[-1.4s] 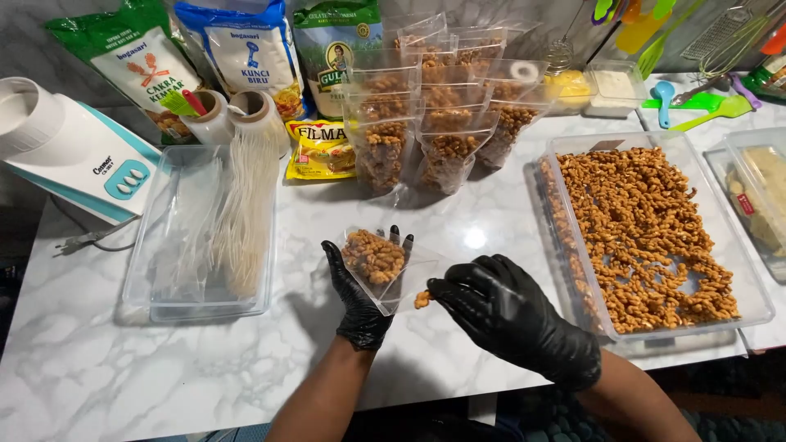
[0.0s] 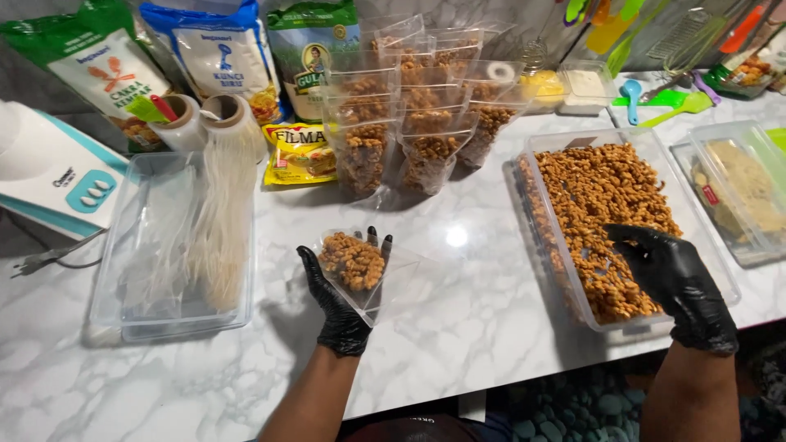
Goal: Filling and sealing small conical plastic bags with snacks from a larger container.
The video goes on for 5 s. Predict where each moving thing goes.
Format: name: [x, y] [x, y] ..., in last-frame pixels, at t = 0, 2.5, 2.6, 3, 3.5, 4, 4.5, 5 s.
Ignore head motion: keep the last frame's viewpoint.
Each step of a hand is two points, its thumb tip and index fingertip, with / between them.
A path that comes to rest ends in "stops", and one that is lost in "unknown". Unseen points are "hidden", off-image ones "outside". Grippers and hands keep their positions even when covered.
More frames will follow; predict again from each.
left hand: [299, 250]/[339, 230] [311, 249]/[352, 233] stops
right hand: [619, 246]/[609, 231] [431, 310]/[405, 299] [444, 290]/[416, 297] [420, 318]/[398, 296] [420, 321]/[400, 298] [454, 314]/[421, 313] [458, 308]/[438, 295] [636, 256]/[623, 242]

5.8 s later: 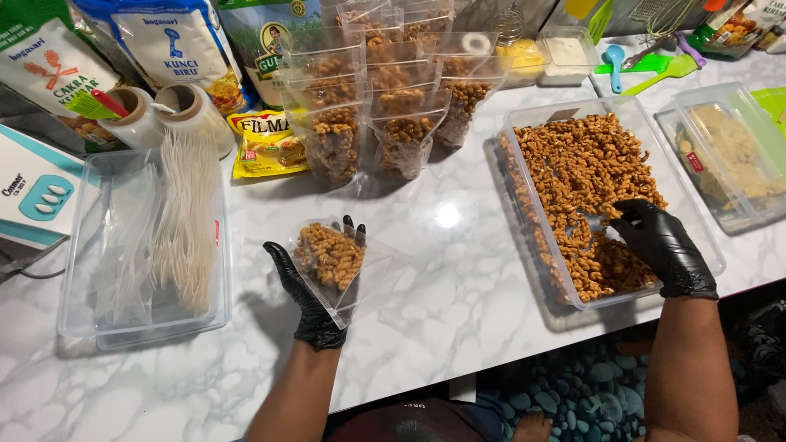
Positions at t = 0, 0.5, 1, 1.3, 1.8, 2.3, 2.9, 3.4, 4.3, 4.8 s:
twisted brown snack stick: hidden hidden hidden [495, 246] [372, 308] [367, 286] [361, 274] [364, 264] [361, 264] hidden
right hand: [615, 222]/[617, 208] [581, 225]/[585, 221] [605, 214]/[608, 201] [520, 254]/[524, 239] [396, 312]/[394, 304] [389, 329]/[380, 313] [379, 332]/[364, 299] [375, 330]/[360, 293] [380, 330]/[365, 291] [439, 296]/[438, 281]

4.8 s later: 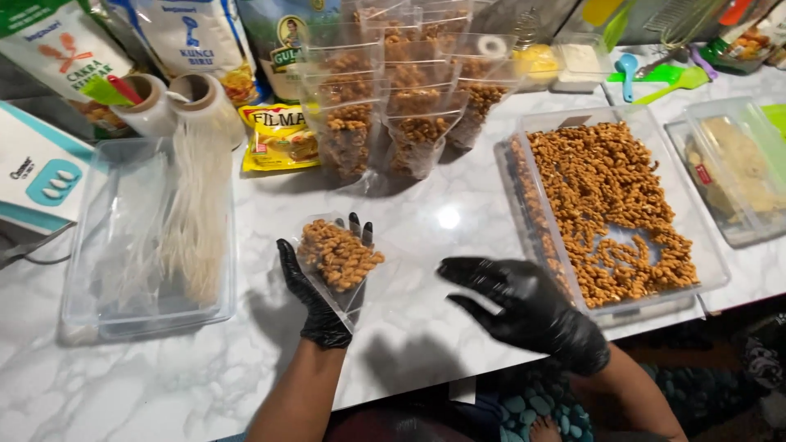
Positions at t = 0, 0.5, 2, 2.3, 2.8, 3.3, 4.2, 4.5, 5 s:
twisted brown snack stick: hidden hidden [567, 237] [468, 290] [398, 294] [382, 281] hidden hidden hidden
right hand: [452, 297]/[452, 281] [635, 263]/[632, 250] [587, 253]/[598, 238] [493, 292]/[500, 284] [420, 308]/[423, 299] [398, 303]/[396, 286] [392, 311]/[375, 290] [405, 297]/[372, 278] [391, 304]/[371, 288]

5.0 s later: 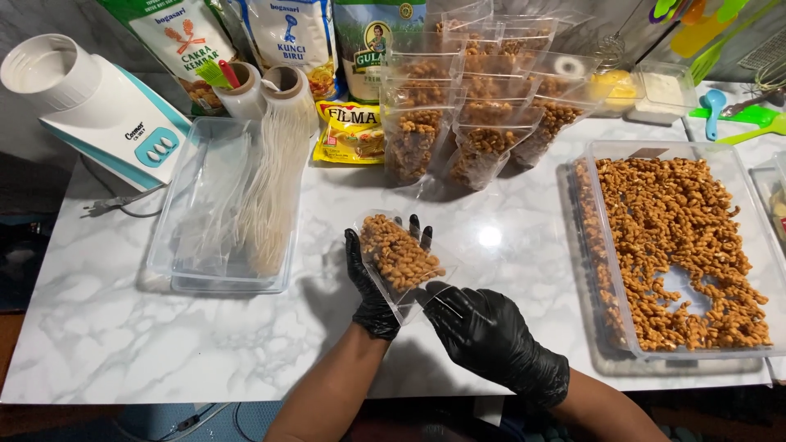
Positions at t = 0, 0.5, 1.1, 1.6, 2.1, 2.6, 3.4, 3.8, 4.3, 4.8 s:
twisted brown snack stick: hidden hidden hidden hidden hidden [659, 271] [449, 282] [430, 280] hidden hidden
right hand: [437, 305]/[421, 287] [437, 306]/[423, 287] [502, 309]/[493, 295] [667, 301]/[673, 290] [681, 279]/[686, 274] [665, 283]/[676, 268] [455, 305]/[445, 298] [444, 311]/[429, 297] [445, 293]/[428, 280] [431, 298]/[431, 273]

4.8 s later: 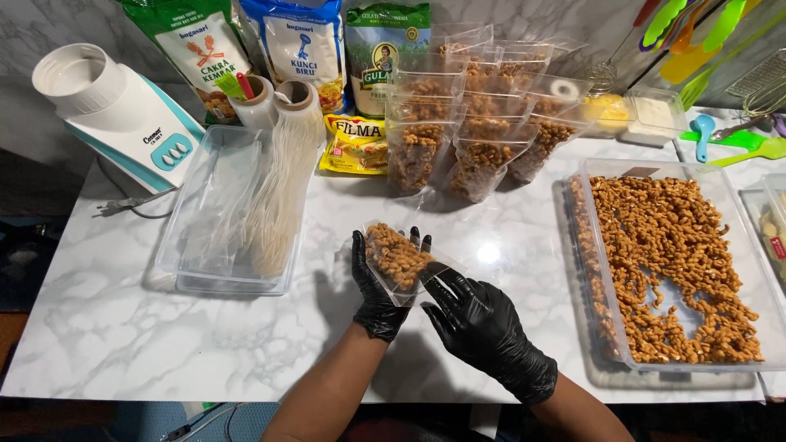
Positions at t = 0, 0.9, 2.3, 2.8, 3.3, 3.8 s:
clear plastic snack pouch: [400, 262] [424, 238] [434, 232] [439, 220] [439, 217] [431, 230]
left hand: [355, 237]/[384, 231] [361, 234]/[391, 236] [406, 247]/[409, 241] [411, 236]/[414, 226] [426, 237]/[418, 212] [403, 235]/[401, 228]
right hand: [427, 302]/[428, 277] [450, 253]/[447, 252] [449, 249]/[449, 243] [461, 234]/[462, 220] [450, 235]/[460, 209] [461, 230]/[461, 229]

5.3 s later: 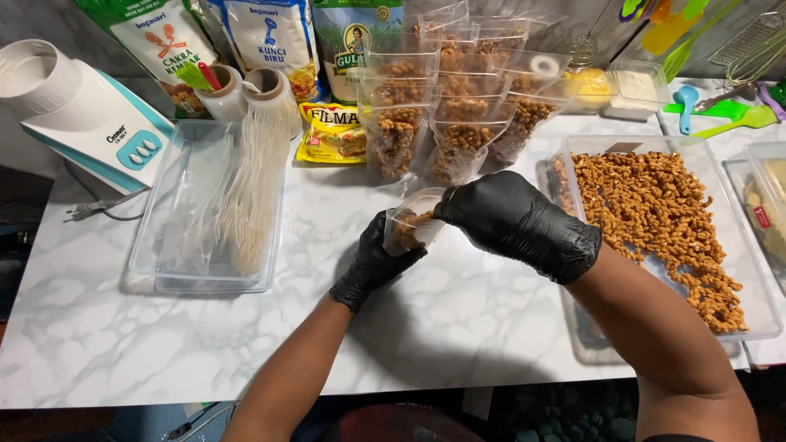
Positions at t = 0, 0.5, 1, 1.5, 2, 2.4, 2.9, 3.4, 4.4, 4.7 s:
left hand: [424, 250]/[403, 213] [423, 251]/[404, 215] [421, 253]/[406, 218] [399, 237]/[405, 218] [421, 259]/[408, 219] stops
right hand: [455, 218]/[461, 223] [450, 229]/[451, 220] [503, 214]/[480, 195] [655, 254]/[649, 242] [648, 249]/[634, 227] [651, 248]/[652, 234] [646, 252]/[644, 235] [648, 250]/[655, 237] [439, 221]/[439, 214] [444, 215]/[450, 217]

